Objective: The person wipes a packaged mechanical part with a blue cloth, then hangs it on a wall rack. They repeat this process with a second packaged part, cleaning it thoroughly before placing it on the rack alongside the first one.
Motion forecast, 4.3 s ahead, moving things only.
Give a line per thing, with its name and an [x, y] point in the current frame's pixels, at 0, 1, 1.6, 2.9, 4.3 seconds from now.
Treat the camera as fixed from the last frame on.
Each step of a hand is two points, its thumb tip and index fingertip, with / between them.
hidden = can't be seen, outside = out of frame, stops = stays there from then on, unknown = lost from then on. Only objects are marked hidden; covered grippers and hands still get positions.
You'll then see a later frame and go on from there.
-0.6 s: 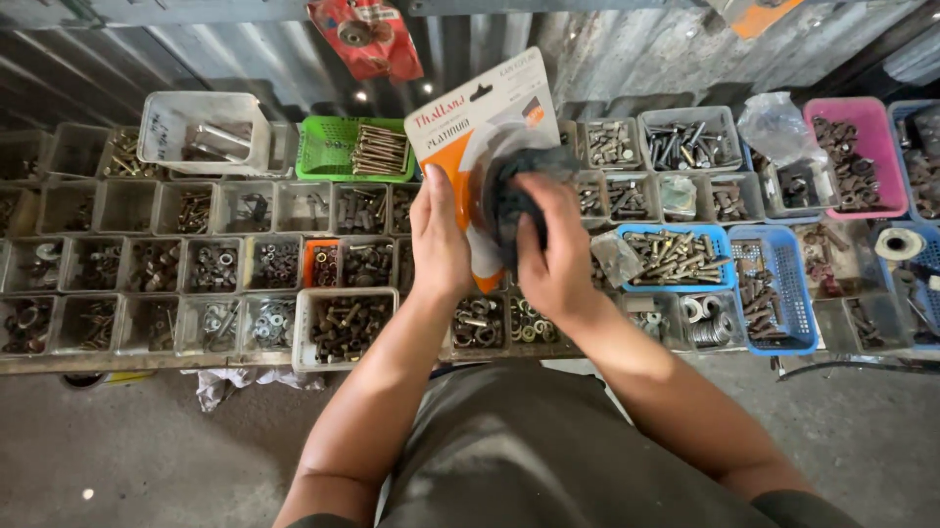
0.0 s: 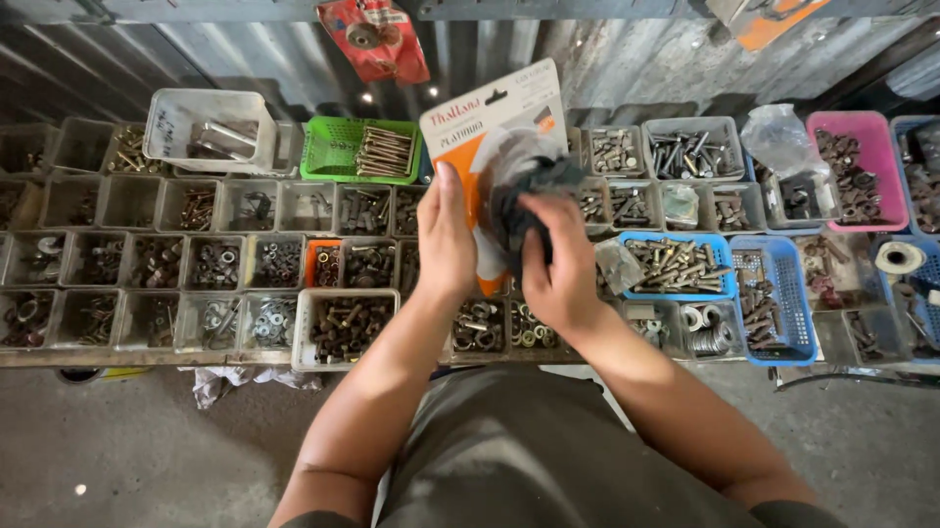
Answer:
white and orange clutch plate package: [504, 173] outside hidden hidden hidden
dark blue cloth: [529, 202] [567, 270] stops
left hand: [446, 165]/[491, 177] outside unknown
right hand: [531, 224]/[518, 196] outside unknown

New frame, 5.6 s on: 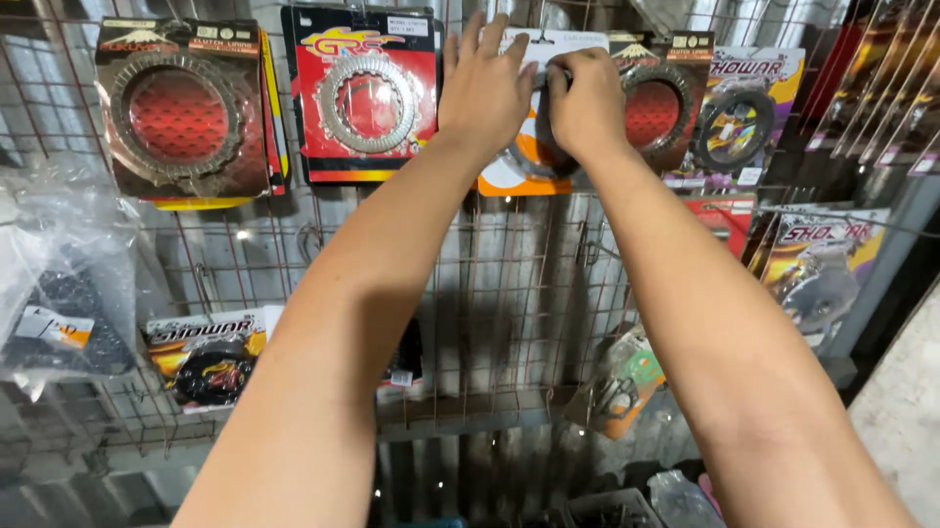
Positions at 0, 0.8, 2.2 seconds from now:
left hand: [530, 72]/[522, 47] [494, 489]/[486, 439] outside
right hand: [555, 74]/[556, 65] [520, 484]/[517, 442] outside

